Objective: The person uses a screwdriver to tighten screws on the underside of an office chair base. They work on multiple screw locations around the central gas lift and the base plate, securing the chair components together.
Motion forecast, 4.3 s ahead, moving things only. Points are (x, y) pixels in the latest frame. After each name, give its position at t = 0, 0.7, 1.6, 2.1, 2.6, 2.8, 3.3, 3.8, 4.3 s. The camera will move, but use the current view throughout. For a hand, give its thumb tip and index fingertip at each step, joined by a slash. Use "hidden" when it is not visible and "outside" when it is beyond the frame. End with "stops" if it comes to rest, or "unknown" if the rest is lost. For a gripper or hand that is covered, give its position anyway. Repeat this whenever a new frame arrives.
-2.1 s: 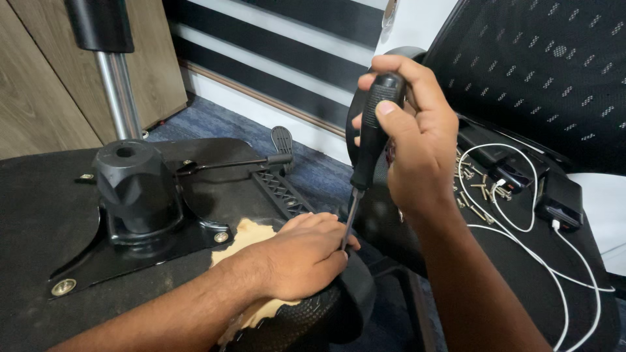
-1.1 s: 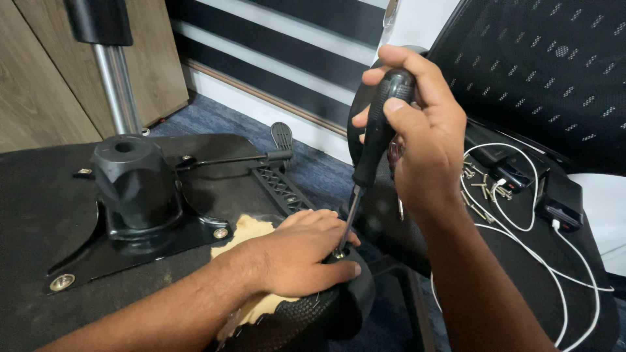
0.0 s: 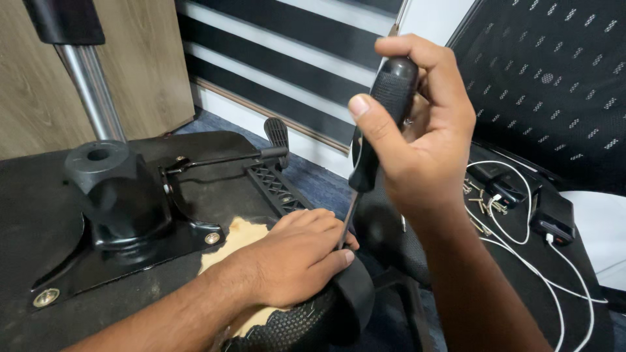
black-handled screwdriver: (373, 149) (366, 147) (363, 143) (350, 142) (356, 147) (359, 141) (312, 119) (231, 118) (190, 128)
left hand: (347, 256)/(349, 250) (343, 259)/(349, 250) (341, 260)/(352, 249) (340, 265)/(354, 251) (341, 267)/(353, 253) (338, 265)/(353, 253) (304, 247)/(332, 241) (258, 226)/(259, 227) (211, 248)/(223, 212)
right hand: (356, 98)/(379, 47) (374, 110)/(383, 40) (372, 91)/(365, 45) (358, 100)/(351, 42) (339, 90)/(359, 49) (376, 94)/(369, 41) (309, 35)/outside (245, 24)/(212, 25) (202, 15)/(164, 50)

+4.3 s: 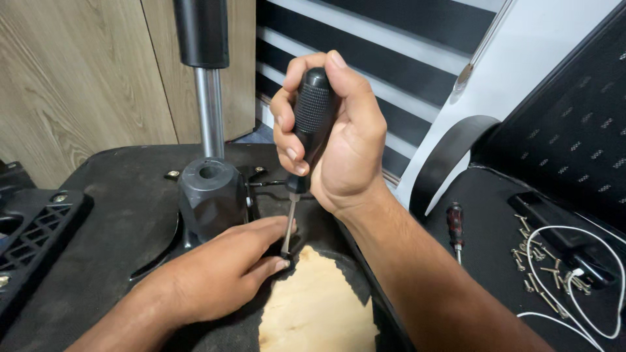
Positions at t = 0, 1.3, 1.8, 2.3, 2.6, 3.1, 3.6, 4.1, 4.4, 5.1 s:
black-handled screwdriver: (304, 156) (311, 167) (306, 160) (303, 157) (306, 156) (307, 159) (298, 160) (287, 162) (278, 162) (138, 143)
left hand: (282, 264)/(294, 228) (298, 258)/(293, 205) (291, 256)/(291, 229) (289, 256)/(292, 230) (285, 256)/(289, 234) (286, 258)/(295, 226) (283, 264)/(293, 229) (283, 264)/(295, 219) (282, 261)/(295, 220) (161, 284)/(180, 255)
right hand: (341, 59)/(296, 85) (349, 74)/(314, 100) (318, 116)/(302, 85) (286, 120)/(292, 70) (287, 131)/(299, 73) (281, 141)/(297, 76) (281, 133)/(291, 67) (277, 139)/(272, 80) (262, 135)/(256, 73) (121, 100)/(127, 28)

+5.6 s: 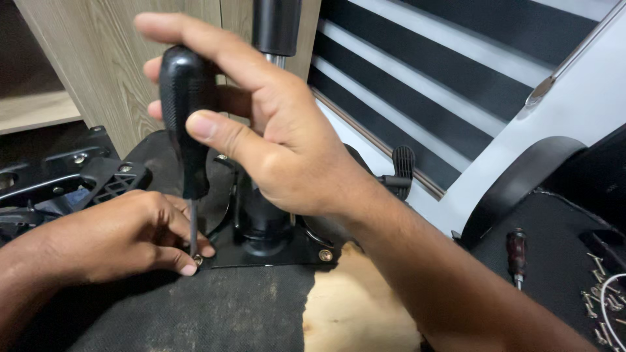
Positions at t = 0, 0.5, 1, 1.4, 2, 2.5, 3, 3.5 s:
black-handled screwdriver: (191, 152) (191, 152) (206, 147) (207, 152) (208, 156) (211, 157) (205, 153) (185, 154)
left hand: (195, 271)/(198, 265) (211, 263)/(216, 202) (212, 252)/(211, 207) (209, 253)/(211, 212) (208, 259)/(213, 210) (214, 294)/(210, 215) (211, 261)/(209, 214) (199, 256)/(204, 216)
right hand: (198, 124)/(173, 38) (200, 124)/(185, 62) (194, 122)/(197, 53) (171, 129)/(194, 63) (168, 122)/(208, 70) (167, 126)/(212, 74) (168, 122)/(192, 45) (153, 132)/(145, 61)

